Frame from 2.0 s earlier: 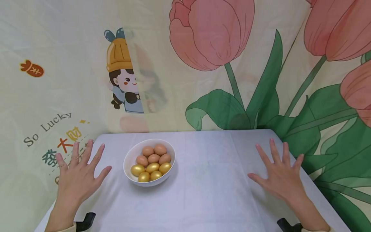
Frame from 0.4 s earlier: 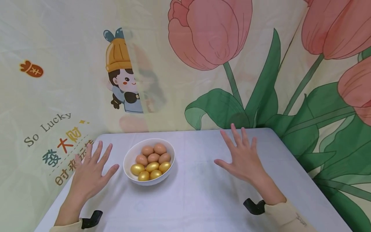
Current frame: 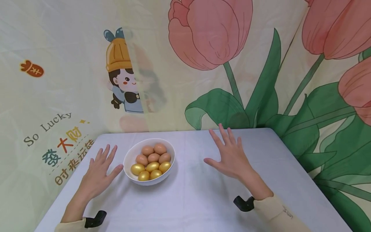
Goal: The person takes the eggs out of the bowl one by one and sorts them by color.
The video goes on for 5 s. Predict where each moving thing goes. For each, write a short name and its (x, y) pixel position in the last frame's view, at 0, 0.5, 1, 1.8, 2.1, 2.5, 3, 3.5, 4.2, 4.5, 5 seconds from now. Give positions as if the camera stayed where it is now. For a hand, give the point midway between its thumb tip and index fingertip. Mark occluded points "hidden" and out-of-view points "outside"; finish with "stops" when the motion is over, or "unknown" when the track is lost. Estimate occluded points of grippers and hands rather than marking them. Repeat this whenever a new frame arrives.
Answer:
left hand: (117, 156) (122, 158) (124, 158) (126, 161) stops
right hand: (207, 145) (190, 148) (178, 148) (156, 149) (150, 150) (146, 152) (142, 154) (139, 158) (138, 160) (137, 159) (135, 159)

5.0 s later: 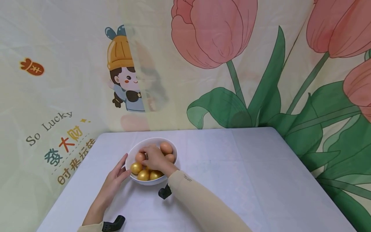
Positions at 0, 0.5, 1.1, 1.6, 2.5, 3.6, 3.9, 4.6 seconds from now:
brown egg: (140, 157) (141, 157) (147, 151) (169, 144) (195, 148) (194, 153) stops
right hand: (137, 158) (138, 157) (143, 150) (166, 143) (193, 148) stops

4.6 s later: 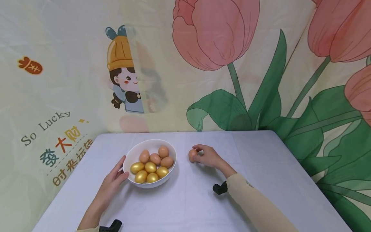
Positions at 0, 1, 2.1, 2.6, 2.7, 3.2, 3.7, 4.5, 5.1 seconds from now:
right hand: (191, 153) (191, 150) (162, 148) (154, 150) (152, 151) (147, 152) (143, 155) (139, 157) (133, 156)

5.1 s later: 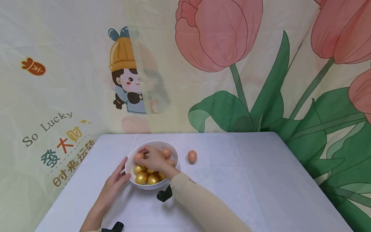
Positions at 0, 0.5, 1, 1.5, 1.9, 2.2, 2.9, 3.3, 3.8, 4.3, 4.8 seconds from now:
brown egg: (139, 158) (141, 156) (154, 151) (179, 148) (195, 148) (202, 149) (203, 154) (203, 156) (203, 158) stops
right hand: (135, 157) (136, 156) (150, 151) (177, 149) (192, 150) (199, 151) (201, 156) stops

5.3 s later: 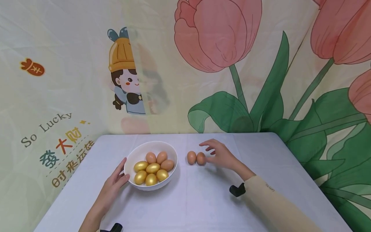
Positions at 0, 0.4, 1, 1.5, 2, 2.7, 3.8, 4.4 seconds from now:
brown egg: (151, 158) (151, 158) (151, 158) (151, 158) (151, 158) (147, 157) (140, 161) (140, 161)
right hand: (200, 154) (194, 151) (177, 150) (158, 154) (150, 157) (145, 158) (137, 161) (137, 162)

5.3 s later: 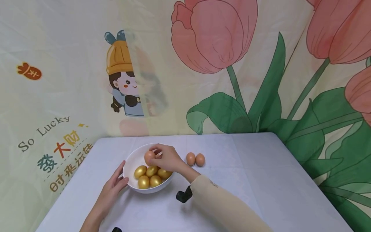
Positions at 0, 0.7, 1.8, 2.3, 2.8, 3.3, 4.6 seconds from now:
brown egg: (150, 157) (169, 153) (210, 153) (211, 158) stops
right hand: (146, 157) (166, 154) (208, 151) (210, 156) stops

